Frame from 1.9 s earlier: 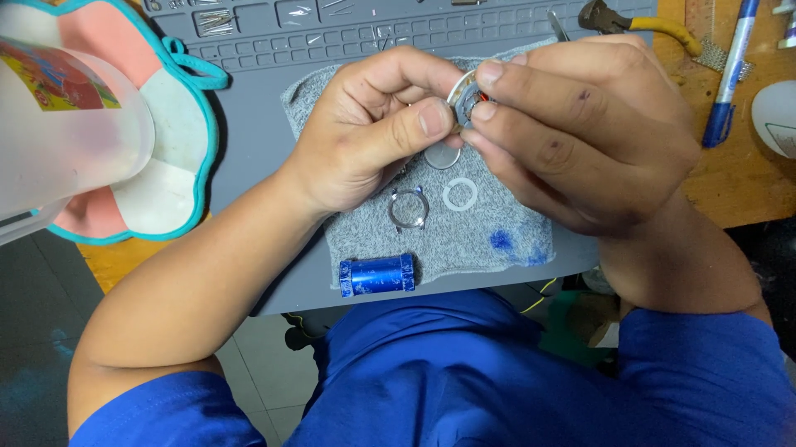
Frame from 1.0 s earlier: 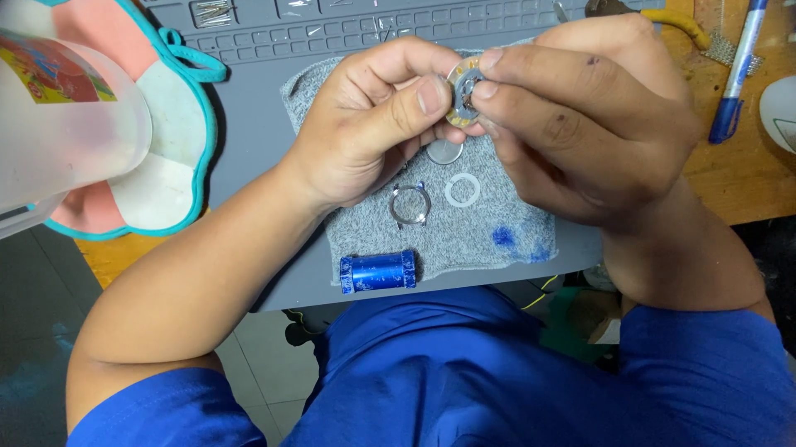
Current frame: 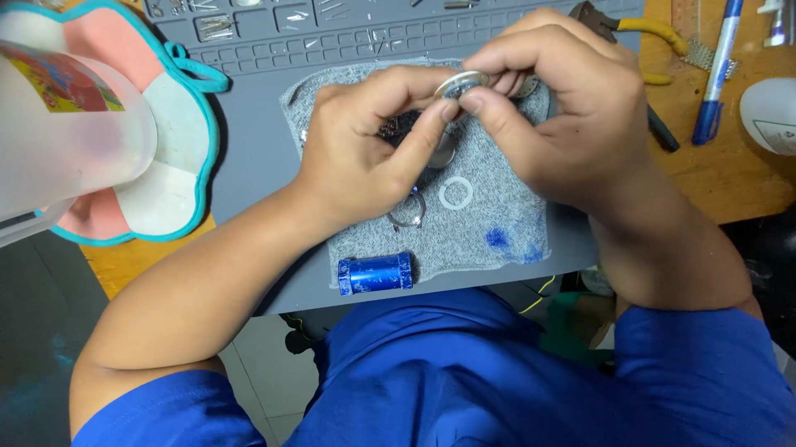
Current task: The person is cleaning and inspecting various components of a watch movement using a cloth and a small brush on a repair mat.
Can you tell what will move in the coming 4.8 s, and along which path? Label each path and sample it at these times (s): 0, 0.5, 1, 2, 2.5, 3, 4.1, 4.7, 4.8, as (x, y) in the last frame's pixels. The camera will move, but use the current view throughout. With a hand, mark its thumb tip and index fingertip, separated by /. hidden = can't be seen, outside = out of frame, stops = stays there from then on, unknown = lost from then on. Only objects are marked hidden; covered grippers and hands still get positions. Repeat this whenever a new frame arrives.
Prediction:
round watch dial with movement and yellow tabs: (461, 86) (461, 83) (431, 126) hidden hidden hidden hidden hidden hidden
left hand: (451, 106)/(460, 83) (446, 104)/(444, 84) (416, 139)/(427, 115) (338, 192)/(348, 173) (325, 171)/(323, 161) (331, 170)/(345, 124) (303, 149)/(318, 128) (307, 158)/(313, 137) (312, 160)/(321, 138)
right hand: (462, 80)/(469, 72) (462, 80)/(481, 61) (436, 142)/(446, 60) (405, 40)/(380, 28) unknown

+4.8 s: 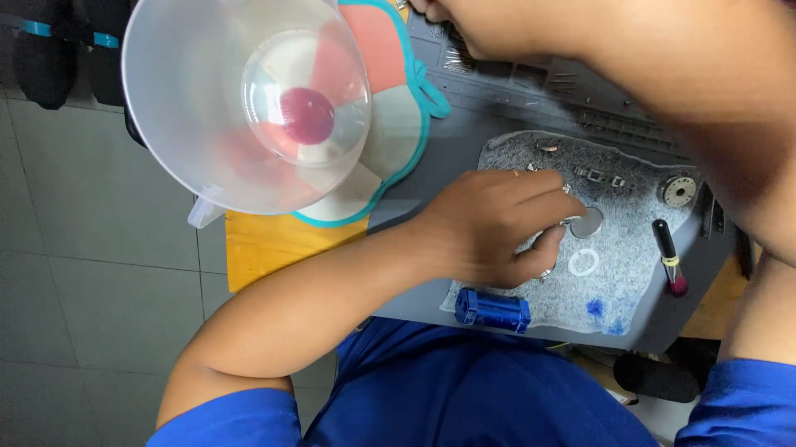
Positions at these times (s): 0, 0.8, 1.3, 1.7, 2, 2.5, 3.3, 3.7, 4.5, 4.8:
round watch dial with movement and yellow tabs: hidden (617, 226) (692, 197) (679, 196) (671, 185) (678, 192) (692, 205) (678, 209) (675, 214) (675, 217)
left hand: (553, 229)/(576, 217) (617, 230)/(631, 223) (694, 204)/(688, 201) (678, 203)/(678, 195) (669, 197)/(673, 186) (674, 206)/(679, 193) (683, 217)/(704, 199) (678, 224)/(706, 200) (687, 228)/(709, 211) (688, 229)/(708, 213)

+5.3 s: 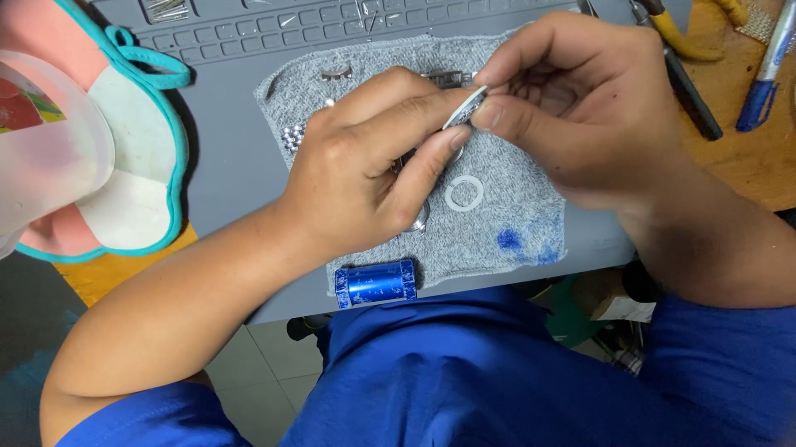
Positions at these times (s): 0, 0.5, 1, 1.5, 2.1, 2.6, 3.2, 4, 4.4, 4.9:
round watch dial with movement and yellow tabs: (465, 109) (457, 105) (415, 81) (441, 136) (467, 120) (486, 102) (542, 49) (532, 70) (460, 126) (450, 138)
silver watch case: (418, 217) (418, 217) (418, 217) (418, 217) (418, 217) (403, 220) (393, 222) (384, 150) (383, 142) (393, 141)
left hand: (459, 132)/(481, 92) (451, 119)/(473, 98) (429, 90)/(418, 105) (457, 142)/(441, 159) (437, 128)/(435, 74) (398, 249)/(379, 207) (394, 245)/(374, 206) (400, 190)/(376, 112) (401, 185)/(373, 107) (406, 190)/(383, 107)
right hand: (474, 110)/(486, 75) (472, 115)/(484, 75) (495, 89)/(510, 40) (445, 141)/(455, 103) (462, 131)/(492, 71) (492, 137)/(502, 57) (573, 70)/(523, 38) (564, 91)/(534, 50) (457, 157)/(480, 121) (443, 166)/(470, 117)

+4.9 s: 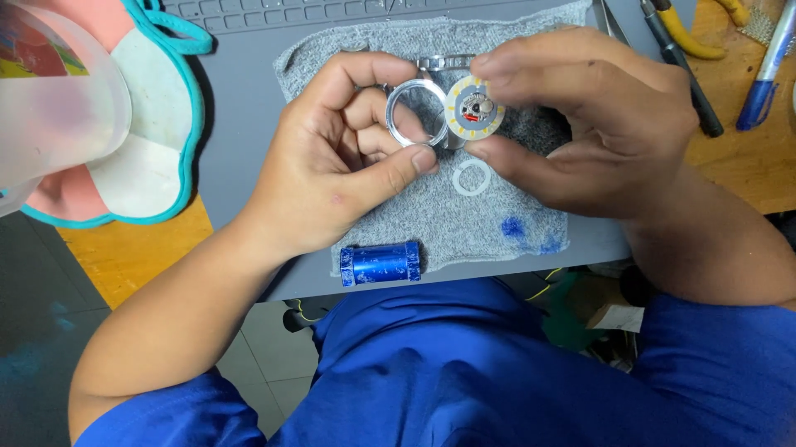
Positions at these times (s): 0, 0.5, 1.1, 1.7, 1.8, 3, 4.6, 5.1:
round watch dial with movement and yellow tabs: (475, 108) (474, 103) (449, 141) (446, 140) (444, 139) (436, 127) (426, 130) (426, 138)
silver watch case: (418, 113) (415, 106) (420, 128) (413, 134) (413, 121) (435, 127) (426, 130) (426, 138)
left hand: (428, 161)/(411, 79) (420, 148)/(408, 71) (415, 153)/(423, 58) (404, 150)/(429, 80) (405, 146)/(423, 69) (408, 145)/(431, 87) (417, 148)/(425, 99) (418, 152)/(429, 109)
right hand: (466, 137)/(496, 88) (473, 138)/(519, 49) (457, 167)/(459, 104) (450, 160)/(441, 110) (449, 158)/(441, 110) (441, 159)/(461, 76) (453, 144)/(445, 134) (448, 157)/(445, 142)

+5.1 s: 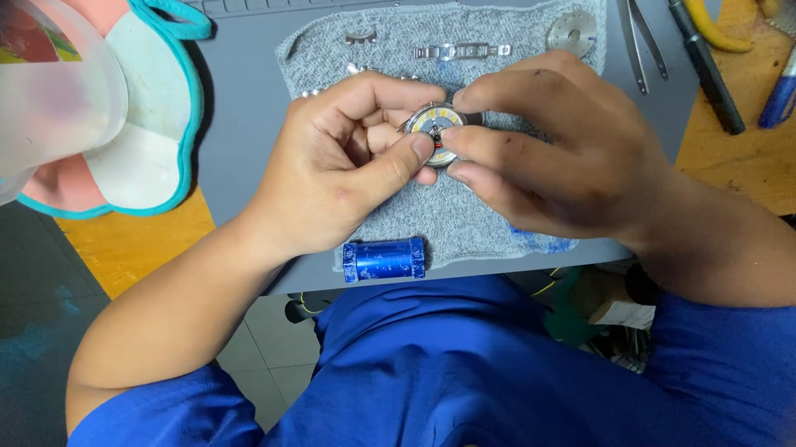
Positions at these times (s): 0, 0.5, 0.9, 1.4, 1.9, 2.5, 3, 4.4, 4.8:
round watch dial with movement and yellow tabs: (437, 133) (446, 179) (427, 182) stops
silver watch case: (437, 133) (446, 179) (427, 182) stops
white plastic spacer ring: (475, 177) (475, 177) (475, 177) (491, 182) (502, 92) (468, 45) (466, 22) (443, 4) outside
pink-bristled brush with black handle: hidden hidden (610, 137) (625, 139) (562, 14) (621, 24) (682, 36) (596, 106) (603, 68)
left hand: (429, 148)/(442, 103) (443, 193)/(456, 155) (437, 208)/(418, 160) (488, 197)/(492, 157) (495, 99)/(509, 58) (452, 33)/(449, 19) (459, 54)/outside (440, 32)/outside (456, 48)/outside
right hand: (460, 154)/(457, 139) (579, 52)/(586, 34) (589, 115)/(594, 107) (619, 144)/(619, 88) outside (587, 36)/outside (607, 61)/(630, 19) (572, 107)/(586, 69) (575, 93)/(592, 53)

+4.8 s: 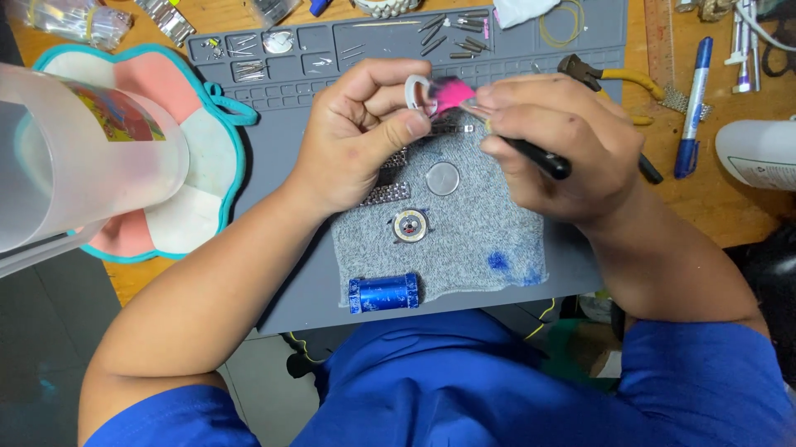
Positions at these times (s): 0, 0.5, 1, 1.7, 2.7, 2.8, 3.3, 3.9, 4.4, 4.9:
white plastic spacer ring: (419, 96) (415, 97) (428, 108) (448, 123) (440, 114) (436, 98) (438, 112) (441, 129) (447, 164) (437, 153)
pink-bristled brush with black handle: (500, 132) (498, 134) (509, 163) (516, 130) (579, 111) (522, 149) (532, 141) (552, 124) (539, 138) (518, 91)
left hand: (424, 124)/(424, 71) (421, 125)/(417, 78) (441, 147)/(426, 86) (458, 149)/(439, 77) (446, 143)/(436, 76) (437, 133)/(439, 65) (425, 124)/(449, 102) (432, 141)/(457, 119) (441, 184)/(476, 131) (465, 175)/(452, 112)
right hand: (492, 146)/(498, 124) (487, 152)/(499, 130) (492, 170)/(505, 141) (503, 140)/(525, 115) (542, 126)/(564, 101) (515, 155)/(534, 128) (525, 147)/(540, 116) (533, 135)/(550, 103) (525, 148)/(538, 115) (534, 94)/(528, 58)

